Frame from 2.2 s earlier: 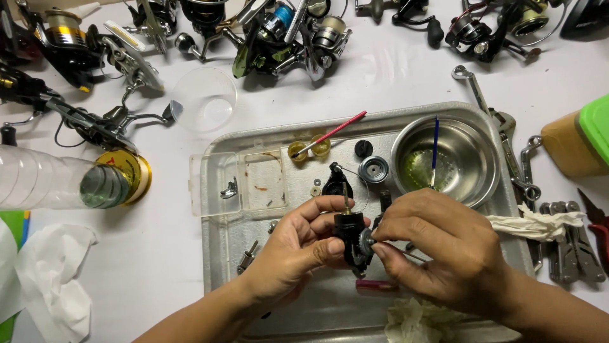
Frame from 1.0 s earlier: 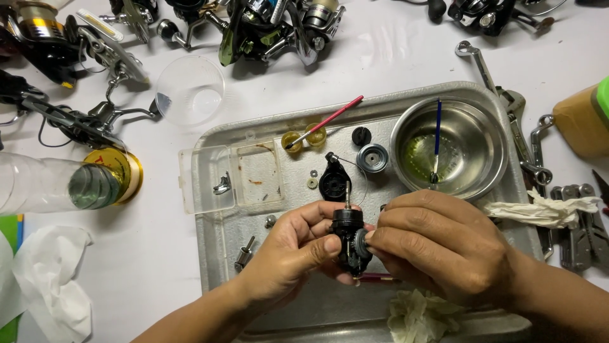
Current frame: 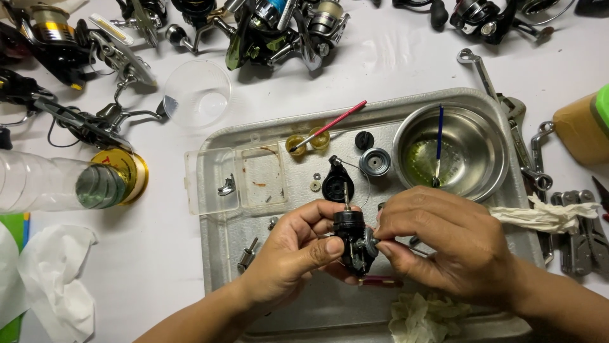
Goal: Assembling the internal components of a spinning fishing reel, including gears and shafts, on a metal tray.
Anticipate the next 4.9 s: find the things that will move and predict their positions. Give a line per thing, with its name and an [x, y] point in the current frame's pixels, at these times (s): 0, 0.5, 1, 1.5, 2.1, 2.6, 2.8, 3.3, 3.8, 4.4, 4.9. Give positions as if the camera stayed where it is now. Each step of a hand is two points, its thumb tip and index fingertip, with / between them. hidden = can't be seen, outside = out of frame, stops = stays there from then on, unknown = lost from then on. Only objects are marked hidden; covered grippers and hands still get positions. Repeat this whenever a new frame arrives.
grey drive gear with axle: [370, 243] [372, 242] [386, 234] [376, 247] [376, 250] [377, 249] [376, 247] [372, 242] [369, 240] [373, 245] [372, 254]
left hand: [340, 243]/[354, 215] [337, 241]/[348, 217] [335, 245]/[351, 212] [339, 249]/[348, 213] [348, 262]/[343, 221] [350, 264]/[347, 223] [349, 258]/[348, 219] [347, 255]/[345, 217] [345, 249]/[346, 214] [341, 251]/[341, 219] [349, 261]/[343, 225]
right hand: [379, 245]/[380, 232] [379, 244]/[381, 233] [397, 236]/[396, 229] [383, 250]/[391, 243] [381, 255]/[391, 245] [385, 251]/[390, 244] [382, 249]/[387, 242] [381, 245]/[385, 238] [378, 245]/[380, 234] [377, 261]/[379, 238] [377, 268]/[386, 255]

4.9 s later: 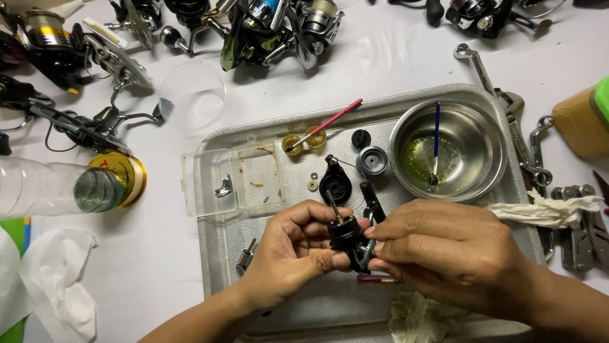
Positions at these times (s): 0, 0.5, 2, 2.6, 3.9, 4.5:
grey drive gear with axle: [368, 253] [370, 257] [372, 241] [407, 224] [386, 246] [397, 251]
left hand: [347, 261]/[340, 225] [349, 263]/[343, 229] [344, 243]/[352, 206] [336, 252]/[341, 207] [334, 264]/[319, 236] [330, 255]/[318, 219]
right hand: [373, 268]/[382, 255] [378, 271]/[389, 261] [376, 250]/[383, 241] [415, 232]/[420, 223] [389, 256]/[393, 238] [399, 261]/[408, 246]

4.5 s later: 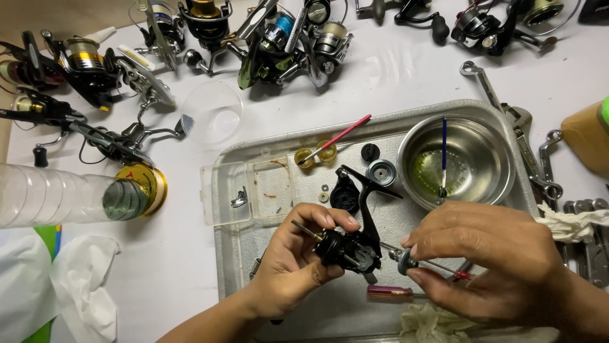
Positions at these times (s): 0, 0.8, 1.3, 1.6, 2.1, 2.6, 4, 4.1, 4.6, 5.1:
black spinning reel body with shaft: [349, 250] [356, 249] [362, 253] [365, 255] [363, 252] [361, 251] [359, 265] stops
grey drive gear with axle: [404, 261] [400, 254] [387, 261] [383, 266] [376, 265] [375, 264] [379, 268] stops
left hand: [340, 264]/[329, 229] [349, 262]/[347, 227] [358, 270]/[354, 230] [359, 272]/[361, 229] [358, 268]/[358, 226] [357, 267]/[357, 226] [359, 283]/[350, 254] [362, 286]/[352, 255] [368, 294]/[361, 251] [358, 282]/[359, 238]
right hand: [407, 271]/[415, 256] [403, 263]/[413, 248] [396, 268]/[396, 257] [393, 273]/[391, 264] [395, 277]/[390, 266] [402, 271]/[385, 267] [387, 291]/[393, 267] [387, 291]/[393, 269] stops

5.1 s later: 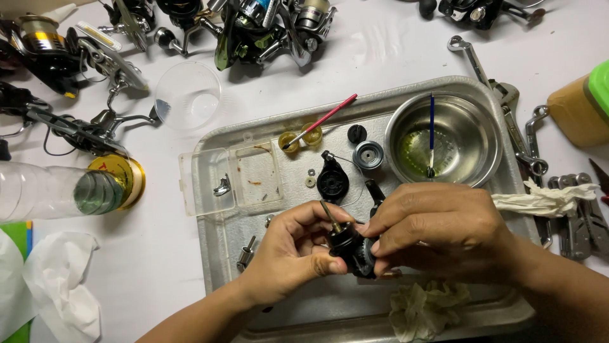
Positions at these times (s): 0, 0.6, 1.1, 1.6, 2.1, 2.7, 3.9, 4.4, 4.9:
left hand: [346, 266]/[347, 222] [340, 252]/[349, 220] [345, 253]/[352, 219] [346, 257]/[354, 222] [348, 261]/[352, 225] [347, 258]/[350, 225] [336, 249]/[345, 230] [343, 257]/[338, 236] [347, 269]/[334, 238]
right hand: [374, 271]/[376, 252] [371, 262]/[373, 251] [372, 254]/[377, 247] [378, 250]/[380, 249] [377, 256]/[379, 251] [376, 247]/[382, 245] [373, 274]/[363, 257] [384, 275]/[368, 262] [385, 272]/[370, 261]

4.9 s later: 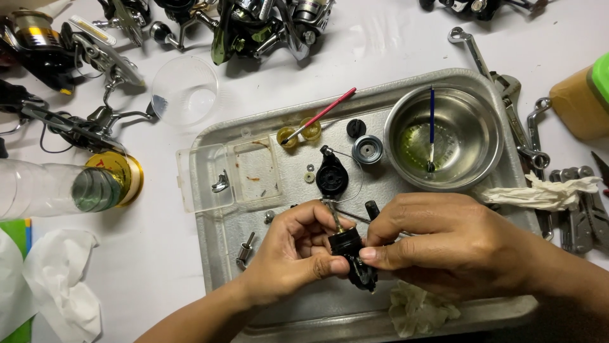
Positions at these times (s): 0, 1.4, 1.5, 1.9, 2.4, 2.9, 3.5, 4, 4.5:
black spinning reel body with shaft: [351, 253] [348, 253] [347, 253] [348, 255] [348, 240] [347, 247] [344, 241] [344, 233] [344, 228]
grey drive gear with axle: hidden [366, 260] [365, 260] [365, 255] [363, 234] [362, 246] [359, 248] [361, 245] [352, 227]
left hand: [346, 265]/[333, 234] [350, 280]/[325, 248] [351, 279]/[328, 247] [360, 283]/[333, 249] [356, 263]/[338, 219] [348, 267]/[339, 222] [339, 259]/[342, 214] [329, 235]/[327, 213] [317, 225]/[343, 206]
right hand: [384, 268]/[369, 257] [367, 265]/[366, 252] [367, 265]/[369, 254] [368, 258]/[368, 253] [368, 239]/[370, 228] [364, 250]/[364, 243] [370, 263]/[362, 236] [370, 256]/[366, 237] [353, 242]/[366, 225]

